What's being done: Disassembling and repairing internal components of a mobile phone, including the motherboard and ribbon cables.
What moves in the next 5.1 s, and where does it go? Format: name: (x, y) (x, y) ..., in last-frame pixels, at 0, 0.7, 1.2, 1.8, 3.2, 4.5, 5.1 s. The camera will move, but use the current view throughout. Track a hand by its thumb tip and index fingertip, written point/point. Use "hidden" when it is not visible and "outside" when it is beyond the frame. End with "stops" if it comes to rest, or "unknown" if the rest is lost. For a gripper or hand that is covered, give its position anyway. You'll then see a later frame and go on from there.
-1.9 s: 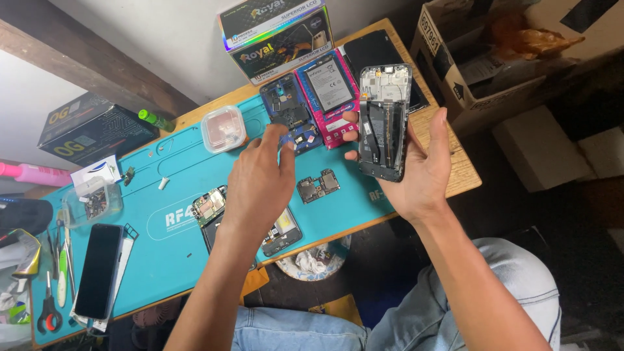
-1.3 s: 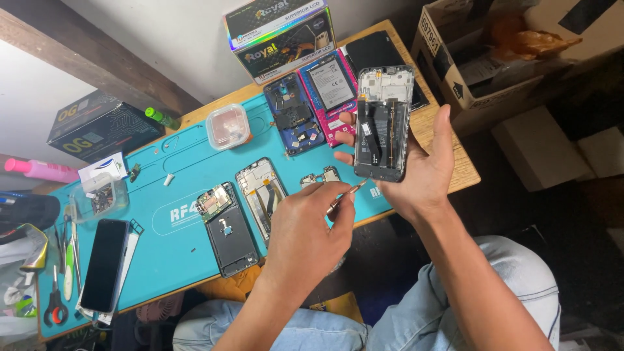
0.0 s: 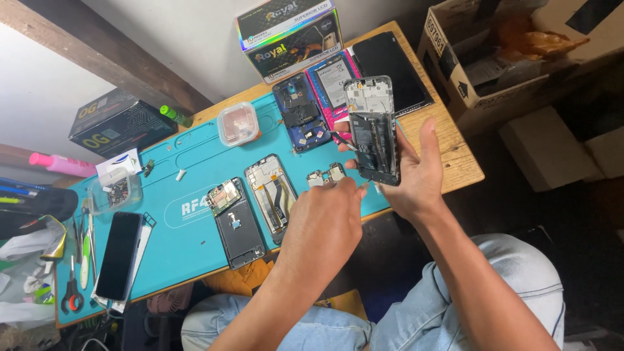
opened phone chassis with battery: (373, 130) (378, 129) (376, 127) (388, 120) (386, 121) (378, 125) (379, 124)
small metal precision screwdriver: (359, 188) (355, 194) (355, 191) (301, 157) (359, 193) (365, 189) (359, 194)
left hand: (361, 193)/(346, 206) (363, 206)/(354, 179) (359, 195)/(347, 201) (310, 156)/(312, 154) (362, 195)/(367, 192) (366, 195)/(353, 197) (369, 203)/(354, 182)
right hand: (429, 121)/(356, 118) (437, 118)/(358, 119) (433, 117)/(359, 114) (444, 110)/(371, 101) (452, 108)/(361, 107) (435, 117)/(364, 112) (438, 116)/(365, 113)

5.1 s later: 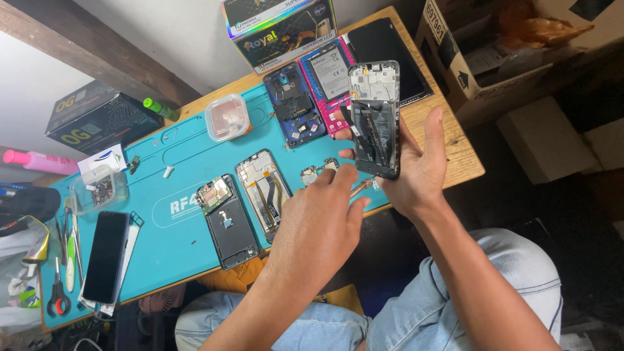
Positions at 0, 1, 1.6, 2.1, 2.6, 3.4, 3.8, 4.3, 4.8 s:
opened phone chassis with battery: (375, 119) (384, 115) (385, 114) (373, 121) (384, 114) (384, 113) (382, 114) (378, 117) (393, 110)
small metal precision screwdriver: (355, 192) (328, 171) (355, 188) (358, 190) (352, 186) (353, 191) (354, 191) (357, 190) (299, 150)
left hand: (365, 201)/(349, 180) (328, 180)/(331, 168) (358, 191)/(359, 190) (368, 200)/(352, 170) (353, 194)/(345, 182) (358, 192)/(363, 185) (358, 194)/(360, 186) (360, 195)/(351, 199) (310, 147)/(307, 142)
right hand: (439, 111)/(360, 107) (450, 102)/(360, 98) (453, 101)/(361, 96) (431, 115)/(356, 106) (444, 106)/(364, 101) (453, 102)/(358, 97) (449, 104)/(356, 100) (439, 111)/(360, 99) (457, 102)/(377, 89)

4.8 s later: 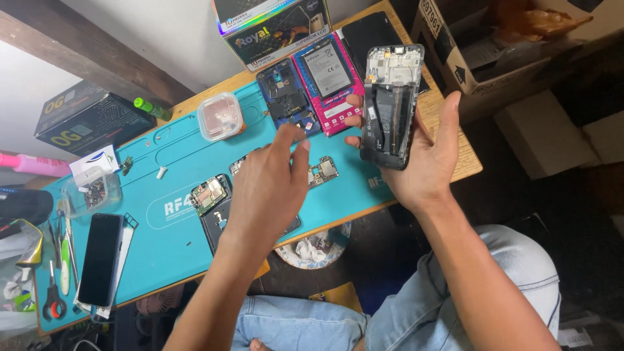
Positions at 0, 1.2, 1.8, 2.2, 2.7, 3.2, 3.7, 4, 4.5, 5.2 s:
opened phone chassis with battery: (390, 106) (388, 109) (378, 117) (375, 118) (371, 122) (375, 119) (377, 119) (379, 119) (380, 118) (387, 113)
small metal precision screwdriver: (293, 148) (332, 175) (346, 171) (341, 173) (341, 175) (340, 176) (343, 172) (345, 172) (338, 178) (301, 153)
left hand: (305, 145)/(302, 141) (335, 175)/(339, 175) (343, 183)/(339, 167) (343, 180)/(333, 186) (342, 184)/(332, 177) (340, 186)/(332, 172) (342, 179)/(330, 189) (344, 179)/(331, 185) (349, 191)/(330, 176) (327, 185)/(318, 141)
right hand: (455, 98)/(373, 85) (460, 97)/(363, 88) (408, 110)/(353, 102) (408, 109)/(355, 102) (404, 113)/(349, 105) (409, 109)/(357, 101) (412, 110)/(358, 100) (414, 109)/(360, 105) (414, 108)/(357, 105) (419, 104)/(369, 92)

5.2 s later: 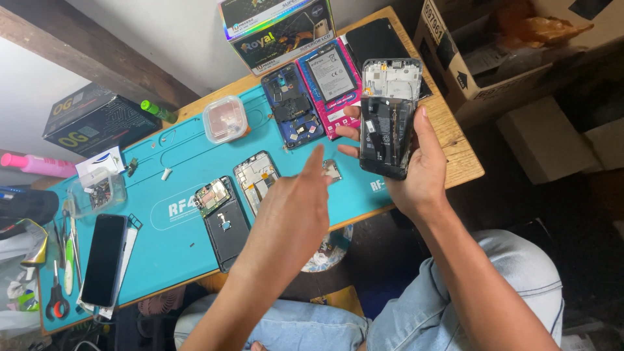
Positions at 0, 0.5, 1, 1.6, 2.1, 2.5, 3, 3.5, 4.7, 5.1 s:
small metal precision screwdriver: (304, 156) (280, 140) (337, 184) (342, 182) (339, 181) (340, 185) (345, 184) (345, 181) (350, 178) (350, 182)
left hand: (330, 189)/(321, 145) (285, 133)/(289, 137) (337, 187)/(341, 183) (338, 190)/(345, 177) (343, 178)/(318, 207) (348, 185)/(331, 214) (351, 185)/(328, 212) (343, 185)/(337, 207) (349, 188)/(334, 197) (347, 196)/(331, 198)
right hand: (421, 109)/(371, 97) (421, 106)/(368, 92) (427, 104)/(369, 90) (423, 108)/(365, 95) (414, 114)/(361, 106) (418, 117)/(363, 106) (420, 117)/(364, 110) (417, 117)/(365, 106) (416, 115)/(367, 101) (414, 118)/(363, 106)

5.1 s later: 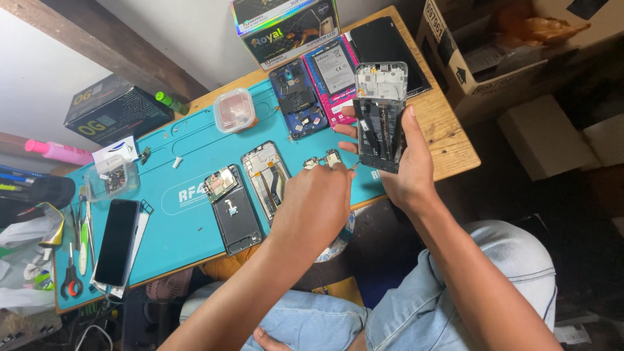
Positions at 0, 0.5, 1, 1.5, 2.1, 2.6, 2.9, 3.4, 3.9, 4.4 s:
opened phone chassis with battery: (380, 117) (389, 114) (389, 115) (389, 113) (395, 110) (389, 111) (386, 113) (382, 116) (376, 123) (381, 128)
small metal precision screwdriver: (351, 170) (353, 168) (355, 168) (352, 168) (343, 169) (366, 164) (371, 170) (282, 121) (192, 186) (178, 227)
left hand: (348, 183)/(333, 185) (348, 183)/(339, 176) (349, 178)/(343, 168) (349, 178)/(341, 169) (339, 178)/(340, 163) (356, 168)/(353, 152) (345, 173)/(351, 156) (289, 116)/(289, 132) (192, 192)/(192, 189) (156, 234)/(143, 223)
right hand: (412, 108)/(364, 98) (420, 106)/(372, 94) (421, 106)/(373, 94) (420, 105)/(371, 94) (426, 98)/(378, 92) (425, 101)/(370, 90) (422, 102)/(367, 93) (407, 107)/(360, 99) (410, 120)/(357, 103) (391, 117)/(364, 104)

